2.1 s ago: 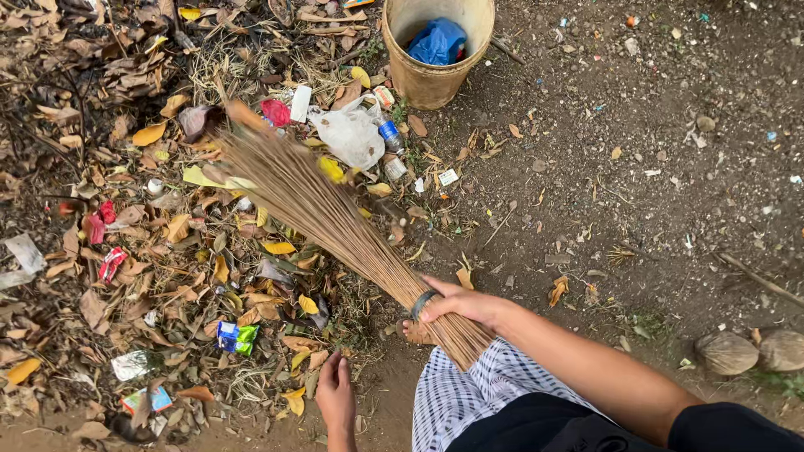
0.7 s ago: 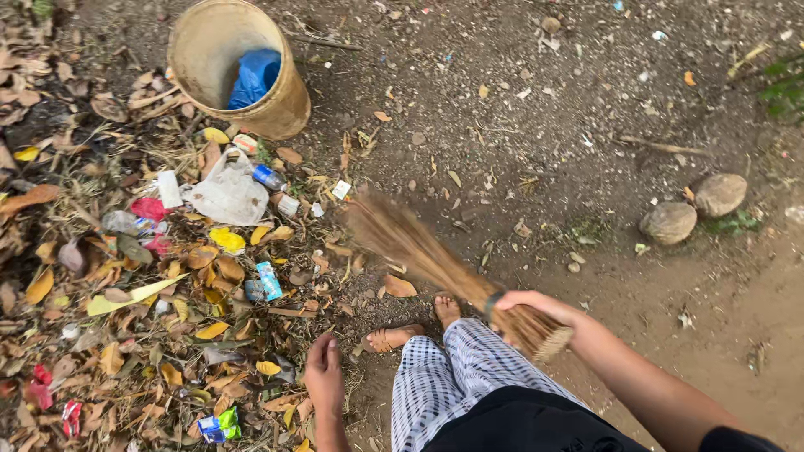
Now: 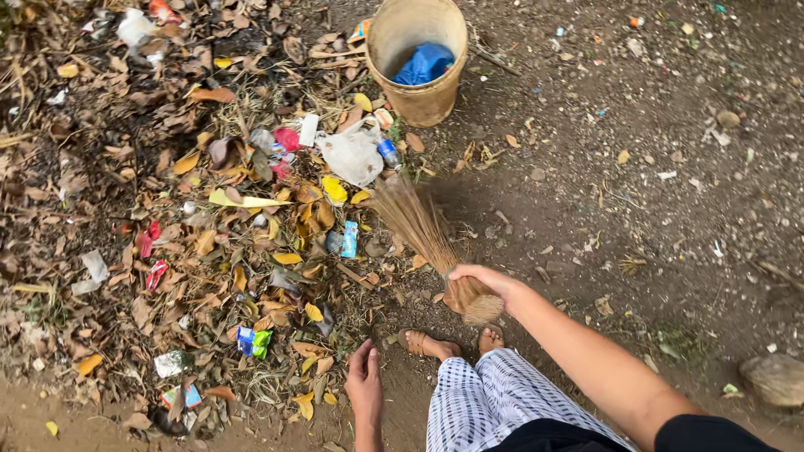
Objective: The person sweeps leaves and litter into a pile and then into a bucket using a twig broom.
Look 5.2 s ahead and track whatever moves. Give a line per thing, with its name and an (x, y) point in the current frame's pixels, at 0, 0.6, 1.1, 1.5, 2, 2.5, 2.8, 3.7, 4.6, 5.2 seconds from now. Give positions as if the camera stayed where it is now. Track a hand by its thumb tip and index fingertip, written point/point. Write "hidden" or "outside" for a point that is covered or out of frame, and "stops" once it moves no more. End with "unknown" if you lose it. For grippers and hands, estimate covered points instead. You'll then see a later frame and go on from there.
twig broom: (433, 251) (486, 333) (381, 278) (446, 294) (352, 231) (316, 188) (331, 166) (343, 184) (313, 135) (327, 111)
white plastic bag: (352, 153) (352, 153) (352, 153) (352, 153) (352, 153) (299, 88) (299, 67) (318, 71) (256, 34) (245, 62)
small plastic bottle with blue label: (388, 152) (388, 152) (388, 152) (388, 152) (388, 152) (388, 152) (388, 152) (388, 152) (231, 73) outside
left hand: (373, 351)/(370, 340) (481, 316)/(498, 322) (413, 304)/(399, 291) (447, 285)/(453, 289) (356, 231)/(345, 237) (328, 195)/(308, 198) (352, 177)/(325, 181) (379, 199)/(350, 199) (318, 142)/(308, 148) (330, 124)/(333, 139)
right hand: (454, 277)/(450, 289) (485, 323)/(484, 332) (436, 343)/(433, 316) (437, 307)/(435, 321) (345, 238)/(350, 255) (342, 227)/(358, 215) (361, 200)/(373, 193) (394, 222)/(398, 217) (318, 151)/(348, 155) (308, 122)/(329, 132)

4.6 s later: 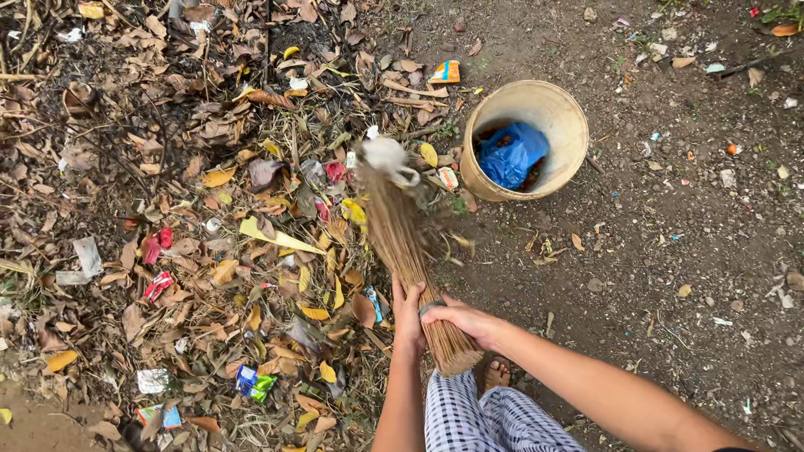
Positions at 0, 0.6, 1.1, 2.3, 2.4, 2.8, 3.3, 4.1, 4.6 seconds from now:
twig broom: (412, 270) (441, 257) (391, 201) (423, 173) (458, 194) (468, 187) (453, 178) (415, 194) (447, 172)
white plastic bag: (386, 158) (315, 96) stops
small plastic bottle with blue label: (281, 120) (143, 33) outside stops
left hand: (419, 286)/(396, 271) (441, 274)/(428, 268) (410, 234)/(392, 227) (501, 163)/(447, 194) (511, 176)/(465, 212) (486, 175)/(457, 199) (547, 169)/(476, 198) (449, 187)/(418, 196) (515, 153)/(461, 193)
right hand: (427, 317)/(445, 298) (432, 296)/(440, 290) (415, 252)/(429, 230) (534, 171)/(494, 163) (542, 177)/(512, 181) (500, 176)/(494, 190) (580, 189)/(529, 169) (467, 200)/(445, 195) (543, 167)/(506, 160)

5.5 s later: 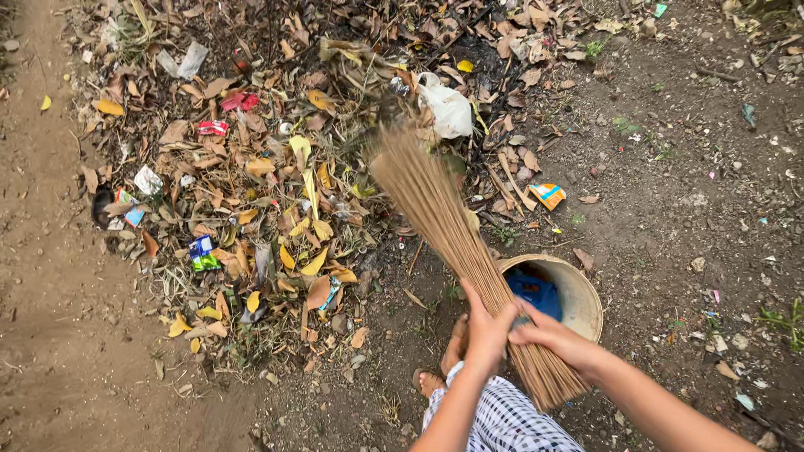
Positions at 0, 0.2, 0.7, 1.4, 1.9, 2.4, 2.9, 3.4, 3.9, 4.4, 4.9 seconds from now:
twig broom: (471, 266) (505, 314) (454, 227) (494, 241) (471, 184) (472, 235) (454, 162) (486, 227) (467, 170) (613, 232) (506, 131)
white plastic bag: (446, 108) (446, 108) (446, 108) (446, 108) (446, 108) (446, 108) (445, 52) stops
orange packet with blue stripe: (548, 195) (548, 195) (548, 195) (548, 195) (548, 195) (548, 195) (548, 195) (548, 195) (548, 195) (548, 195) (593, 57)
left hand: (514, 306)/(463, 283) (525, 314)/(489, 304) (493, 275)/(454, 248) (493, 242)/(468, 235) (506, 229)/(467, 197) (472, 232)/(453, 222) (474, 214)/(450, 188) (435, 182)/(426, 173) (407, 165)/(400, 160) (462, 131)/(458, 127) (485, 102)/(478, 98)
right hand: (517, 335)/(507, 304) (528, 330)/(522, 331) (493, 305)/(499, 266) (490, 241)/(482, 250) (506, 248)/(507, 236) (465, 231)/(454, 243) (484, 242)/(489, 225) (485, 228)/(469, 242) (494, 235)/(497, 226) (596, 237)/(584, 247) (542, 189)/(521, 198)

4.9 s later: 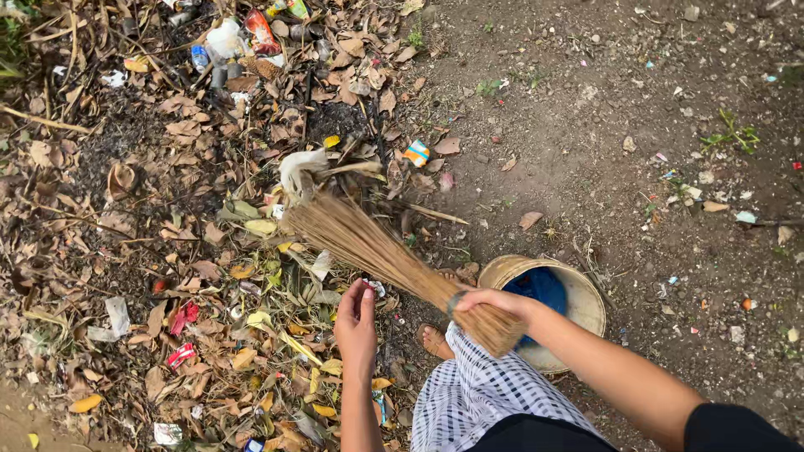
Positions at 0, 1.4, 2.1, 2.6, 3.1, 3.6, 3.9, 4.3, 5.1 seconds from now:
twig broom: (402, 270) (563, 192) (378, 213) (475, 284) outside outside outside outside outside
white plastic bag: (303, 169) (303, 169) (258, 188) (288, 172) stops
orange packet with blue stripe: (417, 153) (436, 127) (250, 107) (271, 184) hidden hidden hidden hidden hidden
left hand: (367, 291)/(359, 279) (347, 274)/(341, 264) (361, 319)/(350, 310) (419, 379)/(407, 368) outside outside outside outside outside
right hand: (465, 303)/(456, 309) (557, 204)/(549, 212) (453, 243)/(442, 248) (516, 290)/(512, 299) outside outside outside outside outside

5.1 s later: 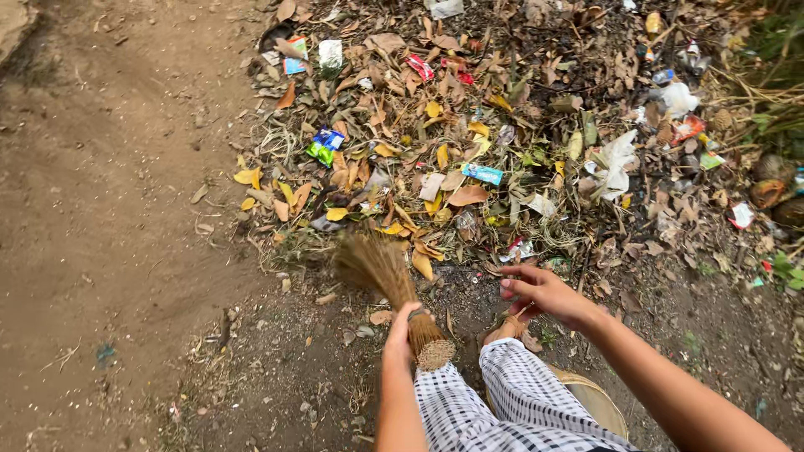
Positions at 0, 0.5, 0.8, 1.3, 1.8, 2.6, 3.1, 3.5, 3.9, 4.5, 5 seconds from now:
twig broom: (396, 295) (451, 244) (411, 305) (494, 268) (518, 334) (496, 268) (321, 373) (355, 256) (281, 322) (337, 216) (258, 237)
left hand: (415, 304)/(419, 308) (467, 289)/(442, 273) (379, 320)/(385, 314) (397, 332)/(395, 320) (422, 334)/(415, 321) (346, 376)/(342, 358) (244, 428)/(240, 412) (191, 435)/(190, 420) (175, 415)/(177, 398) (130, 341)/(130, 329) (104, 288)/(110, 278)
right hand: (507, 283)/(501, 273) (463, 306)/(473, 285) (440, 349)/(429, 342) (512, 298)/(505, 291) (552, 350)/(542, 363) (530, 309)/(521, 306) (335, 390)/(337, 381) (350, 286)/(366, 268) (290, 346)/(303, 341) (341, 230)/(358, 234) (271, 263)/(290, 269)

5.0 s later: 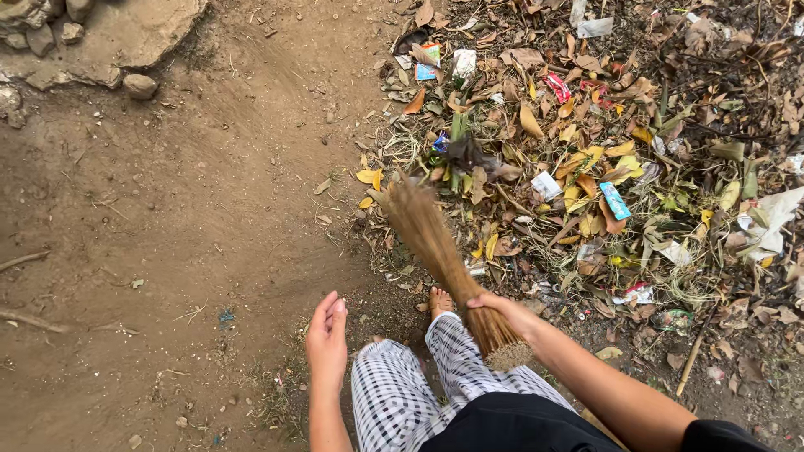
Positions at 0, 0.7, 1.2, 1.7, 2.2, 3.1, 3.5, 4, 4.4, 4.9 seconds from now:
twig broom: (450, 270) (476, 244) (418, 297) (498, 240) (370, 274) (434, 201) (321, 267) (407, 189) (369, 191) (375, 150)
left hand: (341, 306)/(336, 293) (321, 256)/(320, 245) (335, 247)/(336, 236) (292, 253)/(293, 243) (274, 257)/(276, 245) (249, 253)/(252, 243) (247, 243)/(249, 232) (235, 254)/(236, 242) (227, 234)/(229, 223) (257, 164)/(259, 157)
right hand: (472, 302)/(468, 303) (467, 281)/(488, 272) (434, 317)/(427, 324) (472, 273)/(491, 260) (378, 292)/(375, 306) (395, 246)/(423, 230) (327, 278)/(330, 285) (404, 190)/(400, 197) (345, 215)/(348, 212) (373, 156)/(372, 173)

